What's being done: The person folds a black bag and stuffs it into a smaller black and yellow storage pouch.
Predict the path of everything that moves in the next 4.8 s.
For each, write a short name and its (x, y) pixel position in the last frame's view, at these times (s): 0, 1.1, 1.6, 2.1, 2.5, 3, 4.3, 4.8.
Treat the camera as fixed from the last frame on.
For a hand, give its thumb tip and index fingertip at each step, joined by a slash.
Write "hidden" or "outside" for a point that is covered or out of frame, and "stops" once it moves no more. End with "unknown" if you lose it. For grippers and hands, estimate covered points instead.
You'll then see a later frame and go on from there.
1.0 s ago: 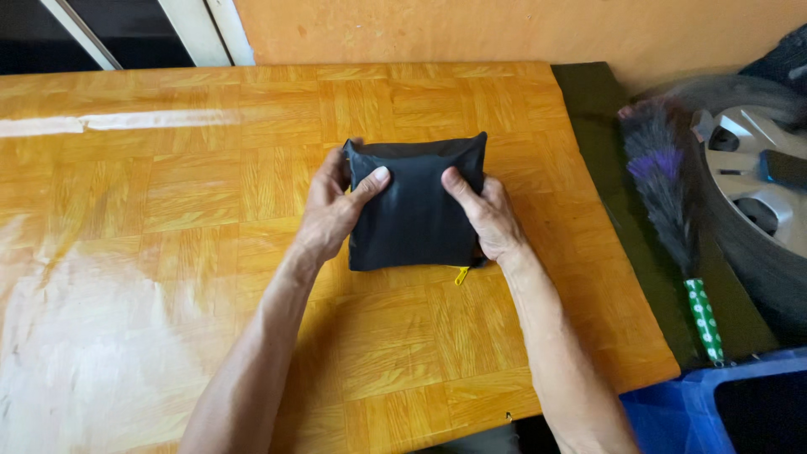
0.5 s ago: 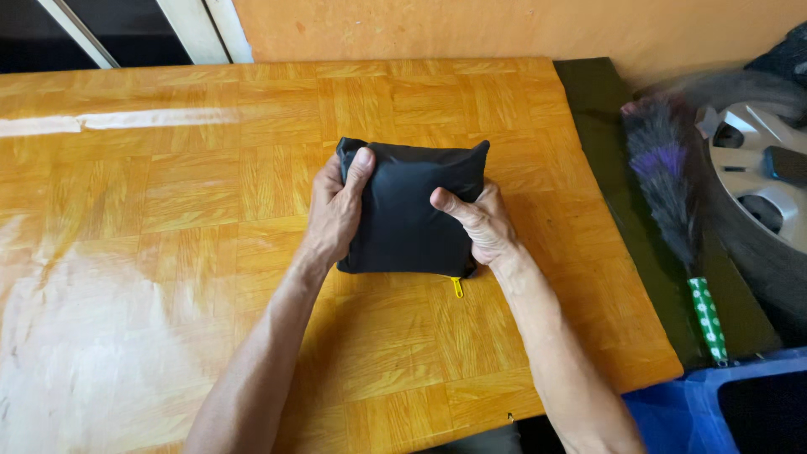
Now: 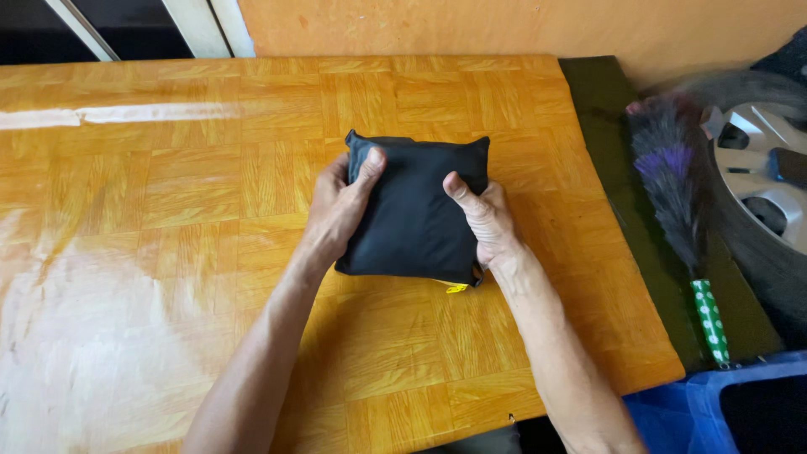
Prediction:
black and yellow storage pouch: (414, 209) (376, 232) (418, 223) (415, 225) (413, 213) (396, 206) (408, 224) (409, 225)
left hand: (380, 144)/(378, 175) (324, 142)/(381, 152) (404, 192)/(388, 193) (381, 169)/(375, 185) (373, 151)/(375, 173) (357, 144)/(370, 168) (421, 214)/(415, 173) (417, 202)/(412, 179)
right hand: (440, 174)/(440, 178) (392, 227)/(403, 187) (466, 150)/(425, 174) (483, 148)/(441, 169) (478, 162)/(444, 184) (447, 177)/(449, 211) (402, 236)/(413, 169) (402, 192)/(415, 176)

